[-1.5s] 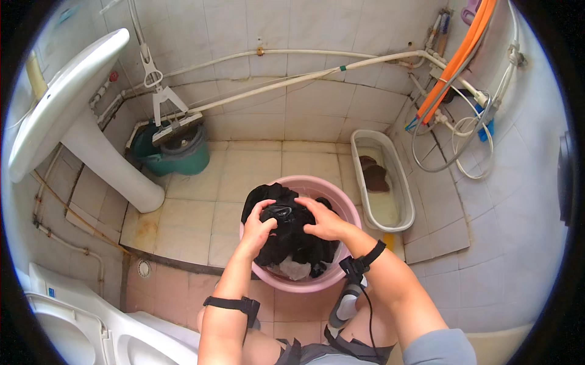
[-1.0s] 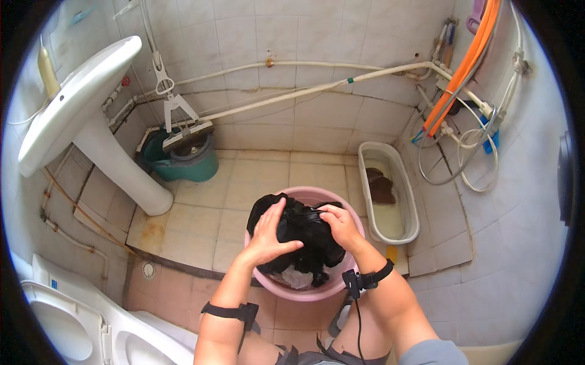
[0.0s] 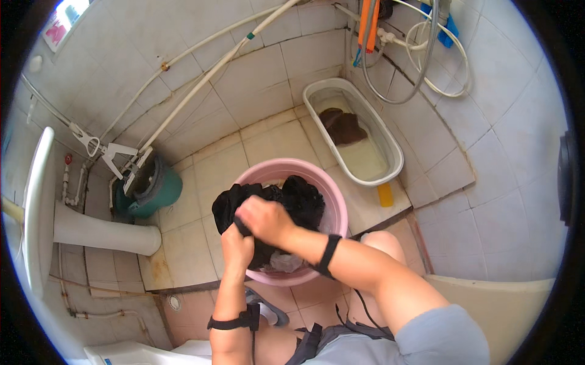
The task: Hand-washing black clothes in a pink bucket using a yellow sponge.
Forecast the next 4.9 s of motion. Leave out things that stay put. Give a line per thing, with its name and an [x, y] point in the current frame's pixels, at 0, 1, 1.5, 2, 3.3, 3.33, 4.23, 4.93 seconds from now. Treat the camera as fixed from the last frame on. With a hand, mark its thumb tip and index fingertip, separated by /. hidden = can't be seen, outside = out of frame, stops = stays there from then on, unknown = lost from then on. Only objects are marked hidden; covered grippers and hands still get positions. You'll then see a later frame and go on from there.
black garment: [265, 239] [260, 220] [260, 224] [248, 237] [267, 229] [267, 230] [271, 230] [272, 232]
yellow sponge: [385, 194] [385, 194] [385, 194] [385, 194] [385, 194] [385, 194] [380, 198] [374, 225]
left hand: [252, 230]/[247, 224] [248, 232]/[237, 218] [217, 224]/[216, 221] [176, 227]/[169, 204] [233, 247]/[235, 243] [230, 247]/[233, 243] [239, 239]/[218, 233] [245, 242]/[216, 229]
right hand: [242, 215]/[247, 213] [264, 183]/[252, 192] [278, 182]/[280, 172] [323, 191]/[318, 170] [348, 181]/[348, 170] [363, 175]/[364, 165] [376, 203]/[389, 190] [382, 228]/[379, 215]

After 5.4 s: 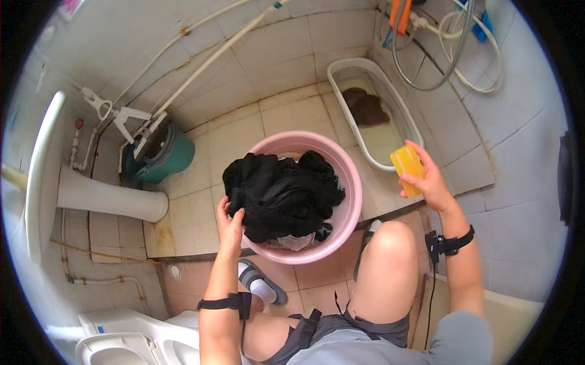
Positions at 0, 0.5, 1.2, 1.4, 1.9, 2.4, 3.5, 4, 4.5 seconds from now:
black garment: [279, 203] [266, 200] [264, 205] [271, 206] [265, 207] [267, 202] [258, 213] [270, 223] [261, 217]
yellow sponge: [408, 169] [270, 214] [265, 205] [299, 178] [261, 199] [243, 210] [311, 219] [287, 249] [319, 191]
left hand: [243, 208]/[228, 197] [248, 213]/[233, 201] [241, 213]/[230, 201] [241, 206]/[232, 195] [243, 195]/[241, 189] [239, 207]/[244, 203] [206, 189]/[216, 190] [186, 154]/[201, 152] [168, 208]/[175, 201]
right hand: [402, 178]/[405, 146] [271, 214]/[272, 184] [273, 218]/[256, 207] [295, 194]/[283, 178] [272, 210]/[259, 192] [255, 219]/[242, 203] [311, 223]/[304, 208] [287, 248]/[271, 235] [312, 186]/[309, 174]

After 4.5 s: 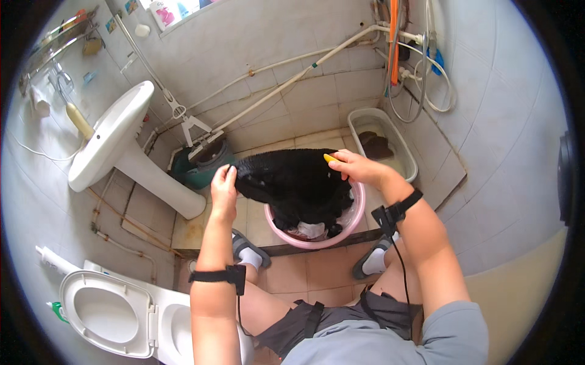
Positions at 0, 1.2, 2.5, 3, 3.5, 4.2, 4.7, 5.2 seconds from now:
black garment: [294, 184] [298, 209] [300, 211] [300, 208] [298, 200] [291, 209] [292, 206] [301, 205]
yellow sponge: [332, 160] [313, 180] [331, 181] [301, 206] [295, 207] [291, 188] [298, 185] [338, 178]
left hand: [235, 167]/[239, 166] [285, 214]/[284, 213] [260, 208]/[262, 207] [293, 193]/[289, 187] [282, 185]/[278, 185] [275, 195]/[272, 196] [271, 199]/[269, 201] [273, 198]/[272, 201]
right hand: [328, 164]/[328, 164] [303, 192]/[300, 180] [330, 188]/[328, 178] [302, 208]/[298, 199] [297, 209]/[292, 203] [292, 196]/[290, 183] [300, 194]/[298, 185] [332, 185]/[331, 177]

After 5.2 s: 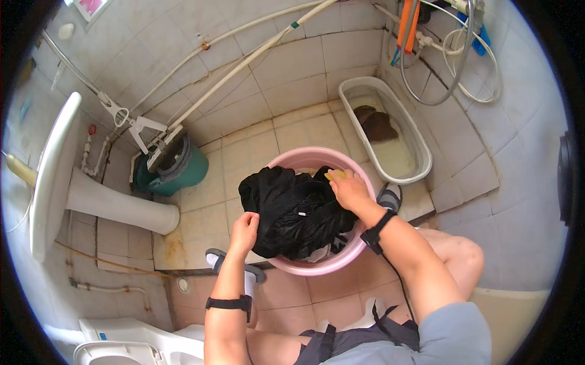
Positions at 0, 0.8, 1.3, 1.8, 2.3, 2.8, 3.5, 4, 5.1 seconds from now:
black garment: [294, 217] [297, 218] [292, 219] [289, 219] [293, 222] [296, 223] [289, 217] [292, 211] [285, 207]
yellow sponge: [337, 177] [327, 201] [309, 188] [321, 193] [315, 189] [308, 211] [328, 184] [327, 200] [302, 208]
left hand: [257, 214]/[257, 215] [267, 206]/[261, 207] [261, 219]/[254, 223] [250, 214]/[245, 219] [256, 210]/[253, 218] [265, 242]/[257, 244] [237, 207]/[244, 206] [256, 216]/[267, 206] [268, 211]/[275, 205]
right hand: [331, 186]/[329, 175] [330, 210]/[325, 194] [308, 198]/[305, 185] [318, 204]/[316, 194] [317, 199]/[315, 190] [314, 212]/[307, 205] [332, 181]/[325, 174] [331, 213]/[323, 196] [294, 219]/[298, 189]

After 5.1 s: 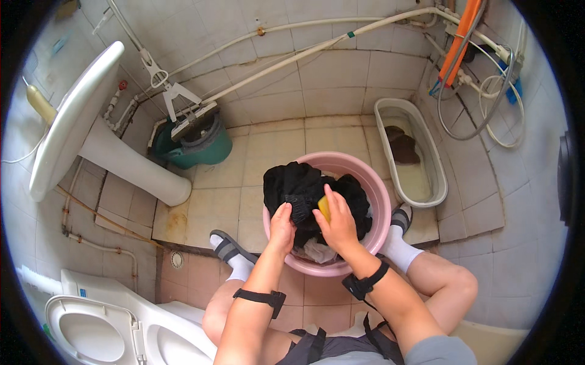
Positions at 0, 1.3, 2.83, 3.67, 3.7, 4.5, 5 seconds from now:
yellow sponge: [324, 207] [303, 241] [295, 215] [309, 225] [314, 226] [344, 221] [335, 222]
left hand: [290, 203]/[297, 199] [295, 212]/[295, 218] [271, 198]/[281, 197] [266, 202]/[276, 201] [266, 203]/[277, 201] [257, 198]/[275, 195] [263, 212]/[263, 212]
right hand: [315, 216]/[325, 188] [304, 250]/[297, 225] [304, 230]/[294, 213] [311, 238]/[301, 224] [316, 238]/[306, 223] [344, 235]/[338, 220] [336, 235]/[328, 222]

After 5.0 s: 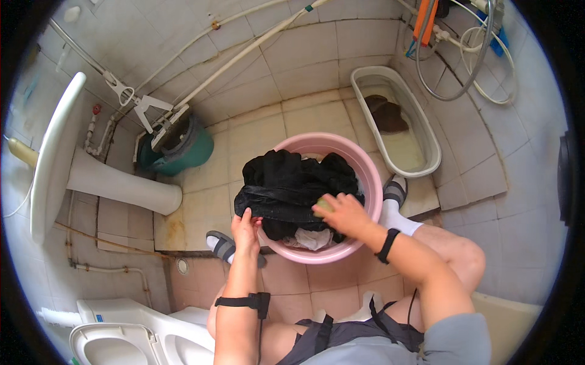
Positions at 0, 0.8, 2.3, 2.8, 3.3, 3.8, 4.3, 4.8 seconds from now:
black garment: [288, 199] [305, 199] [289, 204] [285, 211] [276, 195] [287, 209] [292, 204] [292, 197]
yellow sponge: [324, 206] [326, 198] [343, 177] [283, 190] [282, 223] [301, 202] [310, 190] [322, 177]
left hand: [248, 208]/[249, 207] [308, 182]/[305, 173] [253, 195]/[257, 198] [257, 188]/[255, 195] [246, 165]/[240, 171] [306, 233]/[295, 225] [291, 226]/[286, 220] [290, 239]/[297, 224]
right hand: [327, 220]/[316, 207] [328, 205]/[323, 190] [330, 187]/[330, 173] [291, 200]/[279, 188] [293, 234]/[276, 219] [305, 211]/[295, 196] [310, 199]/[303, 179] [316, 190]/[314, 162]

